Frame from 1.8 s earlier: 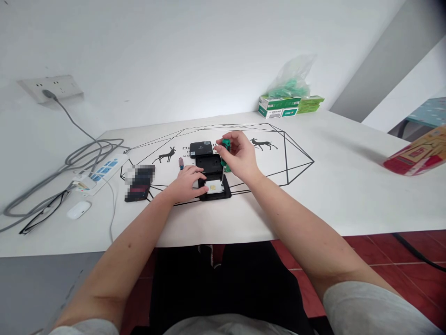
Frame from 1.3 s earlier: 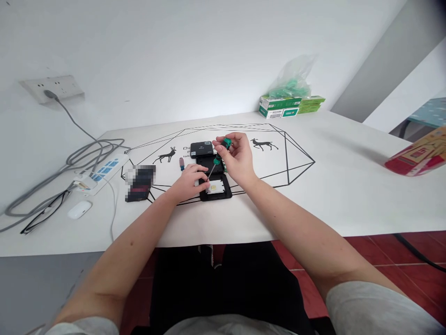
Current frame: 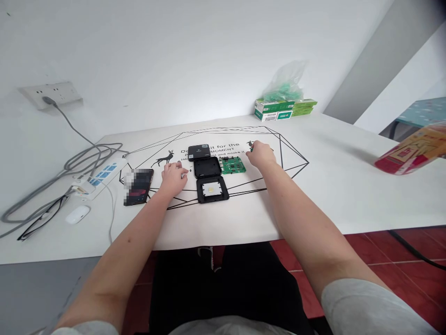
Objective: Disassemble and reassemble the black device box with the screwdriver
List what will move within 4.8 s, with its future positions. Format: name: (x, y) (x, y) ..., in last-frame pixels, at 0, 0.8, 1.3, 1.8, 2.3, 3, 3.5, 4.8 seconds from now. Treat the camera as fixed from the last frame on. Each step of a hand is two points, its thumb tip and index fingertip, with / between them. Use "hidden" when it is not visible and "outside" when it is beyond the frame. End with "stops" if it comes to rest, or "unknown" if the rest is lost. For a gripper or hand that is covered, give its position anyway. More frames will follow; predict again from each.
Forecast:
green and black screwdriver: (251, 147) (248, 153) (245, 162) stops
silver metal plate with yellow pad: (212, 189) (212, 189) (210, 188) (229, 181) (232, 182) (232, 182) hidden hidden
green circuit board: (233, 166) (233, 166) (233, 166) (233, 166) (227, 166) (217, 153) (199, 169) (206, 168)
left hand: (185, 176)/(189, 174) (197, 180)/(196, 171) (206, 200)/(203, 188) (206, 200)/(202, 189) (204, 196)/(204, 185) (197, 178)/(197, 177) (199, 176)/(195, 178) (197, 176)/(192, 179)
right hand: (248, 153)/(251, 149) (226, 162)/(226, 160) (212, 195)/(209, 189) (236, 190)/(230, 183) (237, 175)/(233, 176) (221, 156)/(221, 158) (208, 173)/(203, 173) (212, 176)/(220, 173)

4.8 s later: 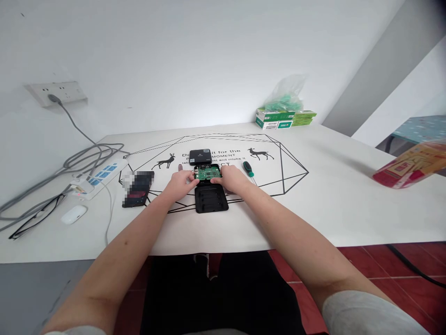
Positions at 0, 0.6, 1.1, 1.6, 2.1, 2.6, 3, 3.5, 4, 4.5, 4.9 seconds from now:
green and black screwdriver: (249, 172) (249, 172) (249, 172) (249, 172) (249, 172) (249, 172) (233, 166) (221, 162) (207, 165) (212, 160) (214, 159)
silver metal plate with yellow pad: hidden hidden (232, 188) (232, 189) (224, 181) (210, 198) stops
left hand: (197, 180)/(193, 183) (197, 181)/(198, 180) (203, 202)/(201, 189) (203, 209)/(200, 196) (203, 208)/(201, 195) (204, 206)/(203, 196) (191, 181)/(193, 174) (187, 178)/(188, 174) (188, 179)/(189, 174) (194, 177)/(193, 172) (197, 176)/(194, 174)
right hand: (212, 181)/(220, 178) (217, 180)/(217, 178) (235, 201)/(233, 186) (239, 202)/(232, 187) (232, 191)/(232, 185) (216, 206)/(217, 202) (235, 169)/(241, 160) (222, 152)/(226, 147) (209, 168)/(208, 161) (216, 154)/(222, 152) (217, 153)/(224, 151)

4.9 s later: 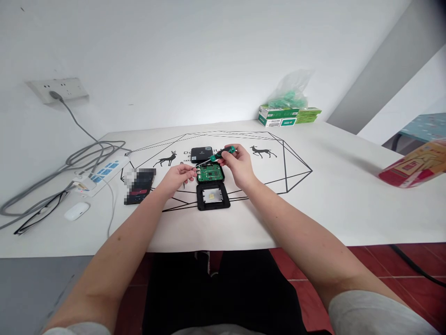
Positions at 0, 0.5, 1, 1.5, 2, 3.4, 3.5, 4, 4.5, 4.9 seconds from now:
green and black screwdriver: (216, 156) (216, 157) (217, 157) (214, 159) (201, 166) (206, 168) stops
left hand: (199, 174)/(195, 172) (198, 173)/(193, 173) (197, 176)/(194, 176) (203, 189)/(200, 189) (204, 193)/(201, 194) (202, 194)/(205, 179) (204, 197)/(203, 178) stops
right hand: (219, 151)/(225, 149) (219, 152)/(225, 149) (219, 153)/(225, 149) (215, 161)/(214, 142) (201, 167)/(192, 151) (205, 163)/(201, 153) (209, 161)/(201, 153) (209, 161)/(204, 152) (210, 159)/(205, 152) (206, 161)/(205, 153)

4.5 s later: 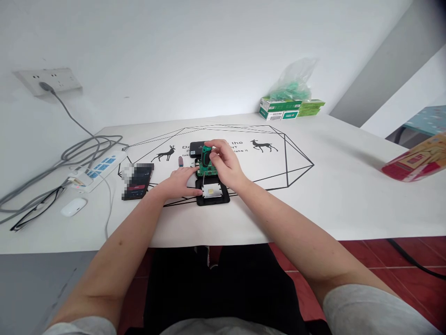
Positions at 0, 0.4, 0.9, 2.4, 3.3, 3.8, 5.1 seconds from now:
left hand: (203, 193)/(200, 170) (203, 192)/(200, 170) (203, 192)/(200, 168) (203, 192)/(201, 169) (203, 192)/(201, 169) (202, 192)/(201, 170) (185, 171)/(186, 163)

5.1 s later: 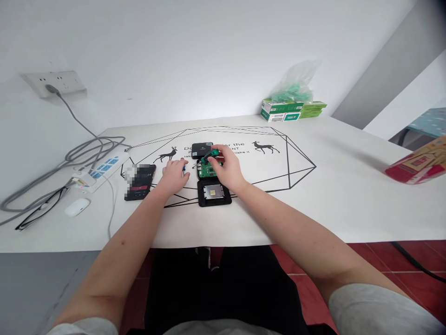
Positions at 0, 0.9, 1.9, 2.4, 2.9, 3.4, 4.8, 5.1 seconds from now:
green and black screwdriver: (208, 156) (212, 155) (214, 155) (207, 164) (204, 169) (204, 171) stops
left hand: (187, 172)/(188, 164) (192, 174)/(194, 172) (194, 172)/(195, 176) (209, 194)/(205, 196) (204, 199)/(206, 199) (204, 196)/(206, 195) (185, 171)/(188, 169) (184, 171)/(188, 169)
right hand: (209, 157)/(210, 148) (218, 149)/(222, 140) (220, 148)/(222, 138) (211, 161)/(202, 146) (205, 170)/(194, 157) (208, 165)/(195, 155) (212, 162)/(198, 154) (212, 160)/(201, 153)

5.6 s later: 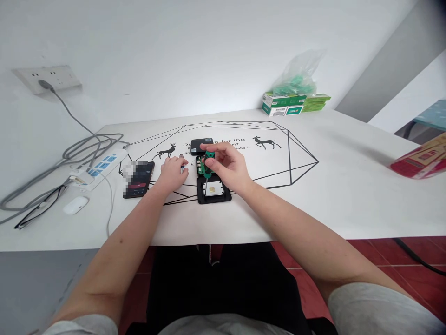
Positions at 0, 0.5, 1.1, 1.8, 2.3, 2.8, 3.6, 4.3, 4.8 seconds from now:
green and black screwdriver: (208, 167) (206, 168) (207, 166) (205, 165) (211, 151) stops
right hand: (205, 162)/(206, 152) (213, 155)/(197, 151) (204, 162)/(211, 160) (199, 165)/(196, 154) (212, 150)/(215, 136) (210, 154)/(210, 145) (214, 149)/(218, 140) stops

